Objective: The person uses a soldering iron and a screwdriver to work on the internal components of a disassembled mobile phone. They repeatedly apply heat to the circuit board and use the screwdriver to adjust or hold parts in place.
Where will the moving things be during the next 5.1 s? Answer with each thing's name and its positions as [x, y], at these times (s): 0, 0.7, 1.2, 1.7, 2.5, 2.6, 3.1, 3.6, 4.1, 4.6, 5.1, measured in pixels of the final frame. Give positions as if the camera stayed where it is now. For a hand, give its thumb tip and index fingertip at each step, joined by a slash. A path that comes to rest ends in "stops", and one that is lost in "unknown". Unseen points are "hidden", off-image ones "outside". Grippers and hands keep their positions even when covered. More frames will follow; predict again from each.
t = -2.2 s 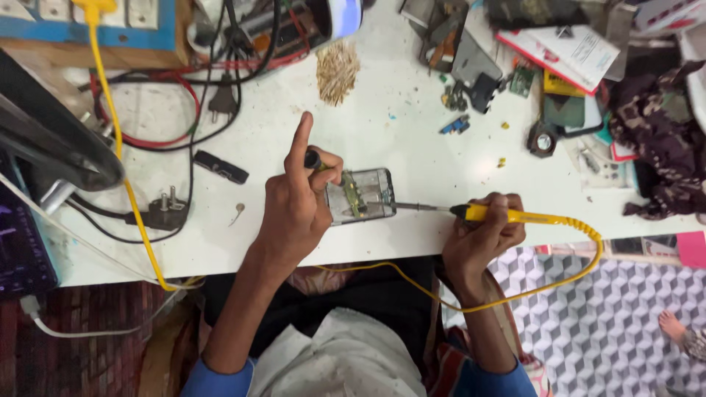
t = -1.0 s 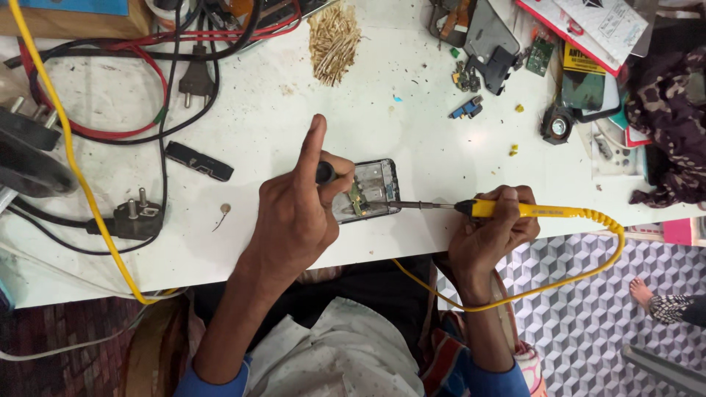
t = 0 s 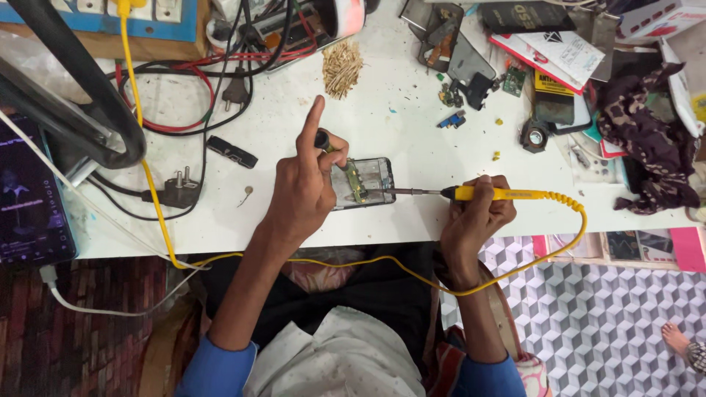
yellow soldering iron: [464, 193] [461, 191] [462, 191] [463, 161] [423, 109] [416, 112] [420, 105] [415, 108] [414, 105] [419, 107] [466, 164]
right hand: [487, 178]/[475, 194] [484, 175]/[473, 193] [484, 174]/[470, 191] [484, 148]/[471, 161] [437, 99]/[434, 112] [431, 101]/[428, 112] [432, 99]/[426, 110] [429, 99]/[424, 109] [426, 100]/[422, 107] [433, 99]/[429, 105] [478, 169]/[468, 157]

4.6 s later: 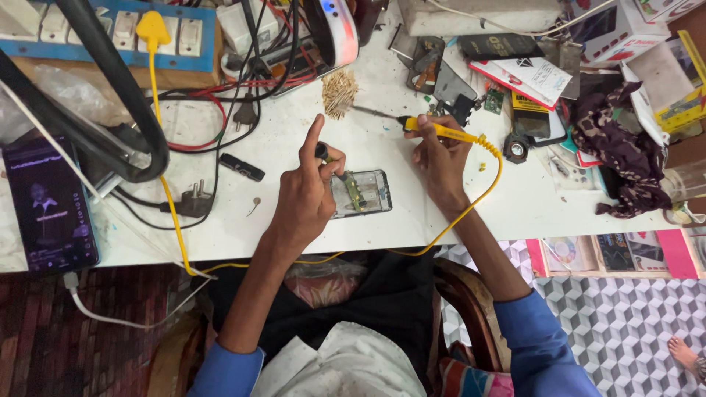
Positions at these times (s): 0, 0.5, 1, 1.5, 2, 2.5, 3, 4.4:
yellow soldering iron: [413, 125] [458, 174] [471, 182] [456, 191] [455, 192] [456, 191] [454, 191] [418, 126]
right hand: [425, 117]/[421, 122] [469, 177]/[460, 168] [499, 164]/[479, 179] [479, 171]/[464, 184] [476, 172]/[461, 185] [477, 171]/[463, 185] [476, 171]/[461, 185] [429, 121]/[427, 129]

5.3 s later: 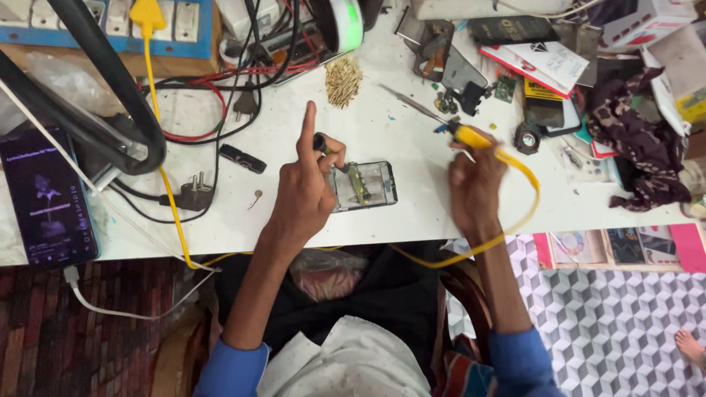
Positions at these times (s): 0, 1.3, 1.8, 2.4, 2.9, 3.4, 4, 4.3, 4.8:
yellow soldering iron: [466, 135] [470, 181] [465, 180] stops
left hand: [321, 169]/[310, 104] [336, 155]/[319, 112] [333, 154]/[316, 111] [327, 156]/[313, 109] [327, 160]/[311, 111] stops
right hand: [499, 142]/[472, 131] [490, 161]/[483, 176] [482, 167]/[475, 174] [483, 167]/[477, 176] [480, 165]/[474, 177] stops

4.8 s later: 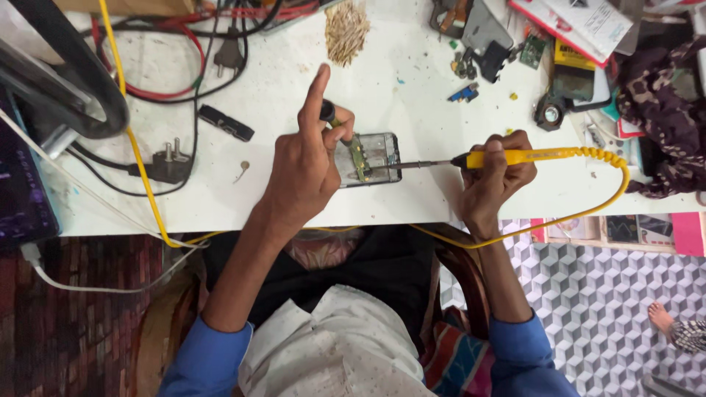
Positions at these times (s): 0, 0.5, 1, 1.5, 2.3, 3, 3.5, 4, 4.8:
yellow soldering iron: [475, 160] [451, 90] [439, 87] [427, 98] [422, 91] [420, 108] [436, 95] [491, 161] [478, 191]
black and green screwdriver: [334, 121] [334, 120] [338, 120] [331, 115] [326, 116] [322, 115] [319, 112] [322, 114] [330, 131]
left hand: [330, 135]/[322, 70] [334, 133]/[324, 71] [336, 134]/[323, 71] [333, 129]/[315, 67] [323, 136]/[311, 67] [319, 133]/[305, 62] [313, 131]/[299, 61] [316, 135]/[305, 66] [332, 137]/[316, 77]
right hand: [497, 140]/[493, 158] [461, 88]/[459, 92] [446, 90]/[442, 95] [431, 99]/[432, 100] [426, 97]/[424, 101] [427, 108]/[424, 113] [445, 99]/[443, 100] [519, 154]/[494, 154] [506, 173]/[488, 186]

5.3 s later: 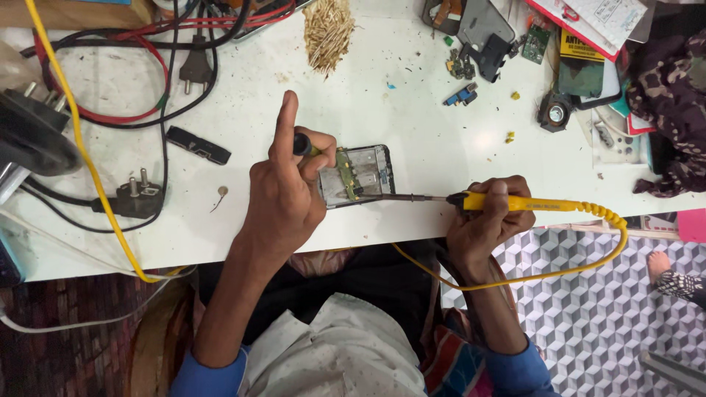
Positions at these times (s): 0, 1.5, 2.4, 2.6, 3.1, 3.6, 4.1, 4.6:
yellow soldering iron: [474, 201] [457, 200] [431, 211] [467, 202] [436, 89] [418, 92] [420, 88] [456, 89]
black and green screwdriver: [312, 150] [323, 147] [317, 136] [314, 138] [309, 136] [309, 138] [307, 138] [303, 138]
left hand: [316, 153]/[291, 98] [325, 154]/[306, 96] [313, 157]/[300, 90] [314, 152]/[295, 84] [310, 150]/[288, 86] [313, 153]/[287, 89] [307, 153]/[284, 89] [301, 153]/[278, 88]
right hand: [505, 183]/[482, 195] [480, 173]/[473, 190] [416, 191]/[429, 217] [487, 183]/[484, 194] [448, 83]/[444, 91] [427, 83]/[430, 95] [428, 82]/[428, 94] [475, 84]/[466, 99]

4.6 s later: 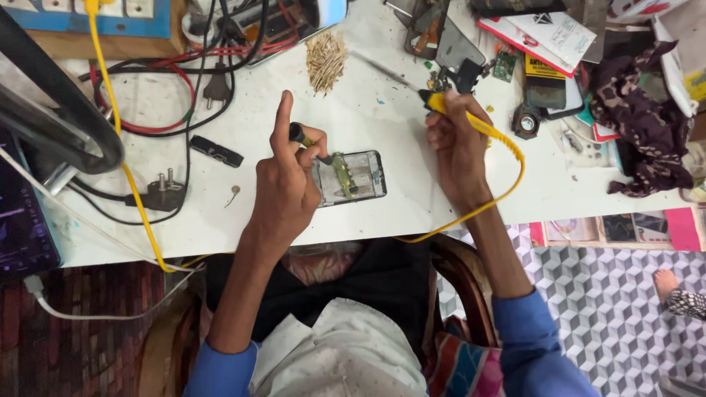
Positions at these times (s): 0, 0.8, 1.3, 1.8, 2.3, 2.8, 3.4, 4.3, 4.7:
yellow soldering iron: [438, 103] [474, 194] [467, 194] [468, 194] [466, 196] [465, 201] [484, 190] [468, 181] [500, 154]
black and green screwdriver: [307, 141] [312, 148] [317, 150] [318, 151] [314, 148] [315, 146] [283, 148] [265, 153] [265, 153]
left hand: [305, 157]/[286, 98] [311, 157]/[291, 100] [319, 155]/[298, 107] [320, 157]/[301, 108] [316, 152]/[294, 107] [317, 155]/[300, 100] [279, 171]/[303, 163] [213, 242]/[78, 203] [321, 254]/[304, 239]
right hand: [454, 98]/[447, 111] [493, 176]/[485, 190] [485, 177]/[477, 194] [487, 180]/[479, 198] [486, 180]/[479, 198] [485, 185]/[472, 209] [513, 178]/[499, 193] [492, 165]/[484, 183] [528, 154]/[504, 155]

